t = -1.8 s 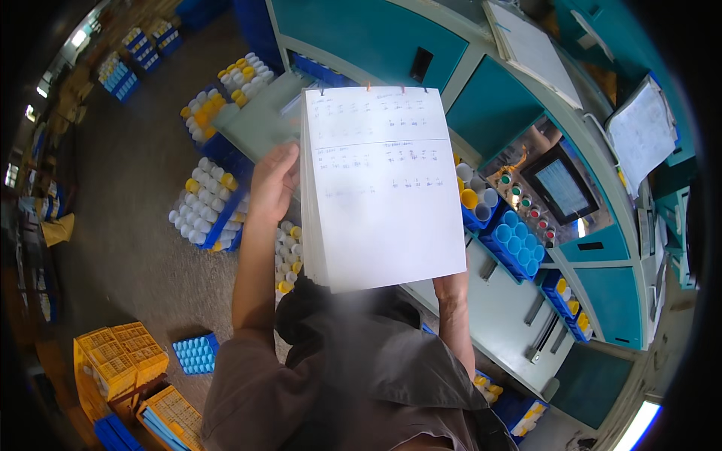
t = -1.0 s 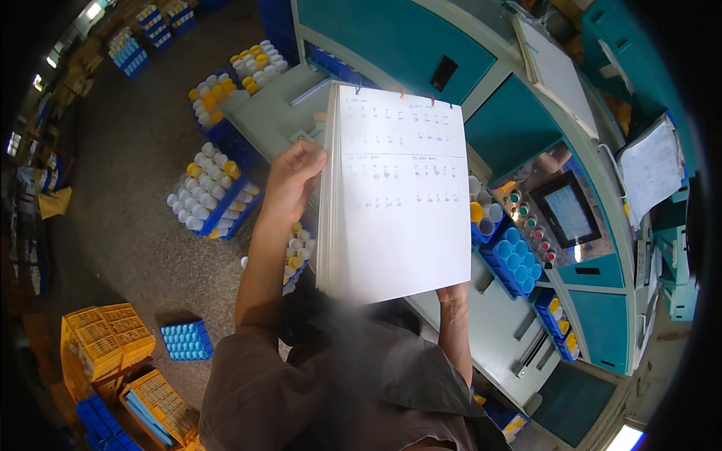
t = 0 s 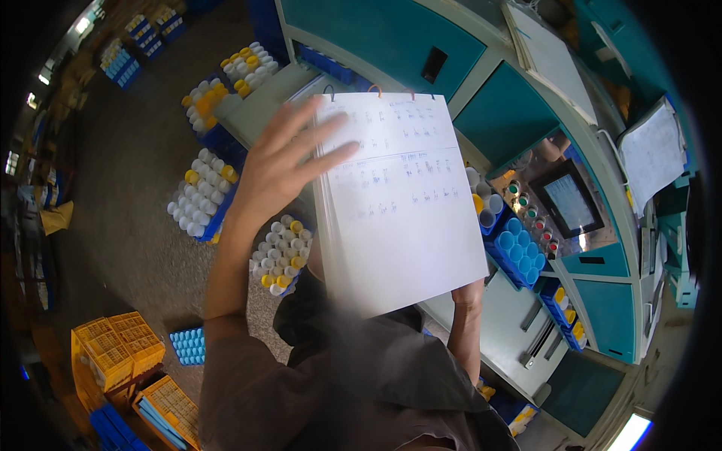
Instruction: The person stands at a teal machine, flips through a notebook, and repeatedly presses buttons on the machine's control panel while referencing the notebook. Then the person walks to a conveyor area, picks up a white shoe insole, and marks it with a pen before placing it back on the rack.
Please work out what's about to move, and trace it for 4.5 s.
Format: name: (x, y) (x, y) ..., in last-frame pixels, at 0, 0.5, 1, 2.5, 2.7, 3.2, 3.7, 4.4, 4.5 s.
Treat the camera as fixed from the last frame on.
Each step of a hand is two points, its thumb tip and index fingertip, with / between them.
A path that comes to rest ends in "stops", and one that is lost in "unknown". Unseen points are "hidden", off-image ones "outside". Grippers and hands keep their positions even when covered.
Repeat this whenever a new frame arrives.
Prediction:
white ring-bound notebook: (397, 201) (389, 211) (392, 181) (387, 193) (388, 193) (381, 195) (377, 189) (402, 205) (398, 208)
dark red pen: hidden hidden (567, 211) (557, 202) (560, 200) (506, 205) (527, 212) (561, 224) (566, 226)
left hand: (321, 154)/(345, 142) (310, 116)/(338, 107) (319, 138)/(317, 123) (296, 126)/(315, 99) (291, 136)/(313, 109) (286, 119)/(308, 94) (307, 124)/(323, 96) (293, 128)/(305, 105) (294, 138)/(307, 111)
right hand: (468, 245)/(459, 231) (552, 250)/(525, 215) (549, 172)/(564, 173) (535, 156)/(557, 161) (547, 164)/(558, 159) (488, 194)/(481, 189) (427, 288)/(437, 284) (512, 229)/(502, 216) (538, 199)/(508, 192)

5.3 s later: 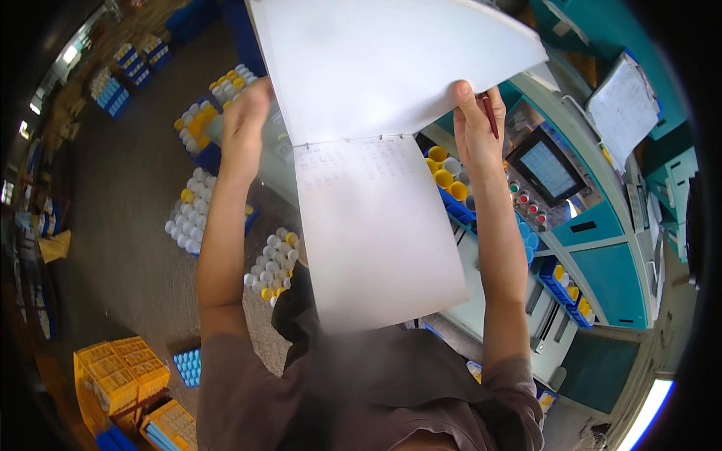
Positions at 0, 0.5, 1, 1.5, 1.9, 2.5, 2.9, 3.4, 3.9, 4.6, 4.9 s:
white ring-bound notebook: (367, 152) (430, 125) (443, 182) (454, 182) (462, 174) (424, 196) (400, 204) (348, 168) (316, 173) (282, 178) (275, 178)
dark red pen: (490, 115) (615, 93) (591, 127) (567, 156) (550, 174) (499, 183) (460, 190) (408, 200) (430, 156) (535, 207) (534, 206)
left hand: (259, 88)/(281, 74) (344, 148)/(359, 98) (404, 185)/(417, 173) (419, 173)/(431, 131) (423, 168)/(431, 124) (358, 204)/(354, 137) (421, 202)/(407, 122) (293, 92)/(290, 77) (278, 140)/(287, 143) (244, 148)/(248, 151) (243, 150)/(244, 153)
right hand: (460, 81)/(455, 73) (589, 48)/(572, 44) (540, 138)/(522, 140) (556, 145)/(538, 145) (538, 147)/(521, 143) (457, 187)/(437, 184) (406, 231)/(396, 219) (387, 204)/(385, 193) (435, 156)/(421, 150) (531, 207)/(536, 201) (531, 203)/(535, 198)

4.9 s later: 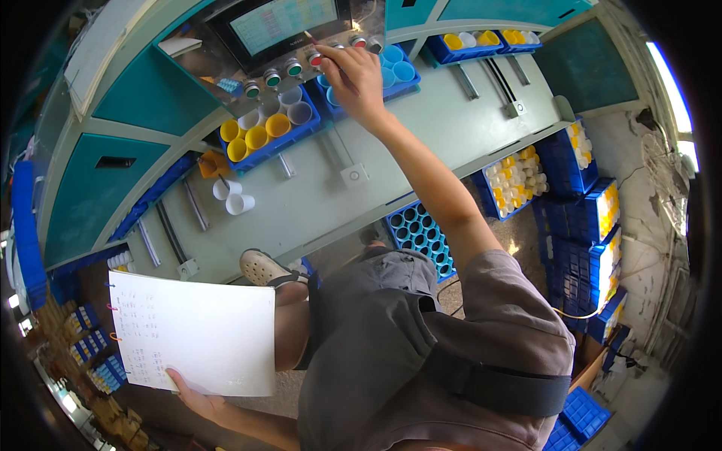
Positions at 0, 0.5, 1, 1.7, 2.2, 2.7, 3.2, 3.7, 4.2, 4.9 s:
white ring-bound notebook: (194, 336) (190, 331) (193, 309) (198, 303) (197, 311) (202, 312) (210, 299) (195, 311) (199, 306) (198, 299)
dark red pen: (328, 56) (332, 45) (325, 93) (304, 240) (296, 244) (309, 251) (315, 253) (313, 254) (318, 250) (319, 252)
left hand: (166, 368)/(170, 353) (164, 362)/(168, 344) (170, 352)/(180, 336) (183, 345)/(183, 334) (186, 353)/(187, 342) (188, 357)/(187, 345) (175, 361)/(156, 379) (179, 324)/(160, 331) (181, 311)/(158, 315) (181, 301)/(157, 308)
right hand: (322, 61)/(319, 51) (331, 51)/(329, 41) (319, 97)/(313, 81) (289, 259)/(285, 251) (284, 262)/(276, 253) (291, 275)/(284, 269) (296, 275)/(285, 268) (296, 275)/(285, 268) (300, 270)/(289, 265) (300, 267)/(291, 261)

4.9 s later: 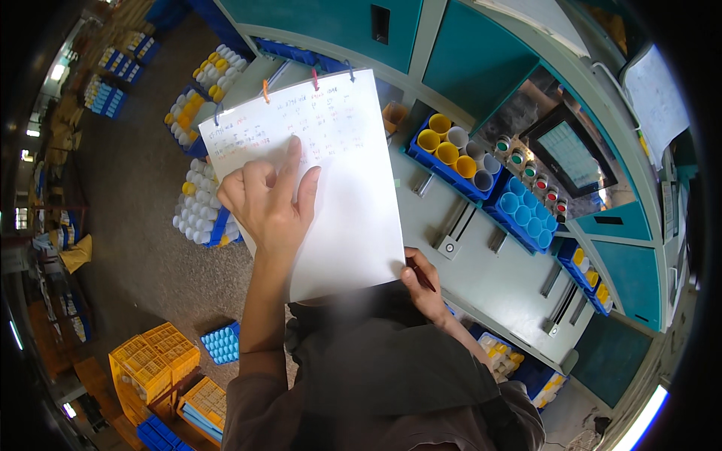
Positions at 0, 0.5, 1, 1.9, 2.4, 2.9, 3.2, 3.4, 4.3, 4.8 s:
dark red pen: (421, 274) (439, 254) (406, 264) (433, 277) (578, 208) (578, 195) (562, 194) (559, 192) (575, 207) (575, 207)
left hand: (316, 171)/(295, 145) (307, 173)/(296, 146) (294, 177)/(297, 143) (298, 170)/(292, 147) (296, 160)/(283, 138) (292, 159)/(280, 136) stops
right hand: (400, 266)/(393, 253) (450, 296)/(437, 250) (410, 286)/(410, 265) (432, 284)/(433, 266) (569, 219)/(579, 209) (572, 199)/(580, 194) (559, 200)/(565, 194) (554, 198)/(561, 193) (572, 212)/(578, 205) (569, 211)/(576, 206)

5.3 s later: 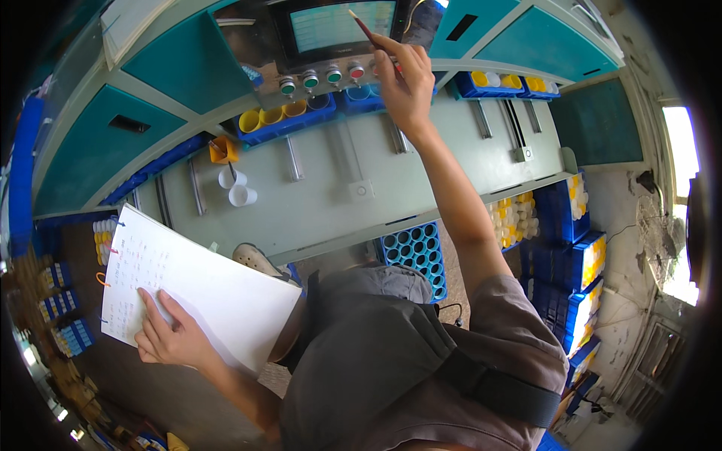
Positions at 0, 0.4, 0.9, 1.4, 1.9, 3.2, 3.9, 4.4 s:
dark red pen: (373, 42) (390, 40) (402, 57) (393, 54) (383, 41) (358, 42) (346, 63) (368, 47)
right hand: (378, 52)/(375, 37) (401, 56)/(396, 40) (406, 70)/(404, 58) (399, 64)/(397, 54) (387, 52)/(386, 41) (366, 56)/(361, 42) (357, 72)/(350, 61) (376, 61)/(372, 50)

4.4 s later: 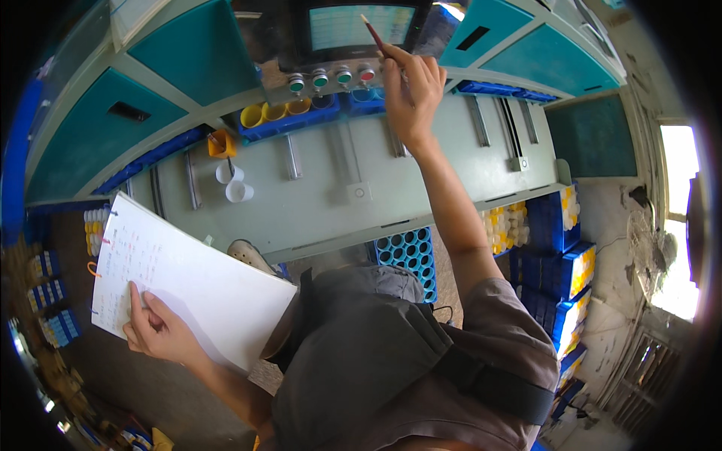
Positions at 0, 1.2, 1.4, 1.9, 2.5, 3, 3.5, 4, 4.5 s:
dark red pen: (382, 50) (418, 52) (421, 45) (407, 60) (397, 57) (392, 56) (376, 61) (380, 60) (350, 48)
right hand: (388, 64)/(386, 53) (422, 62)/(420, 51) (423, 56)/(423, 47) (413, 65)/(411, 58) (401, 68)/(399, 59) (395, 63)/(392, 52) (384, 69)/(380, 61) (384, 69)/(383, 60) (362, 59)/(357, 50)

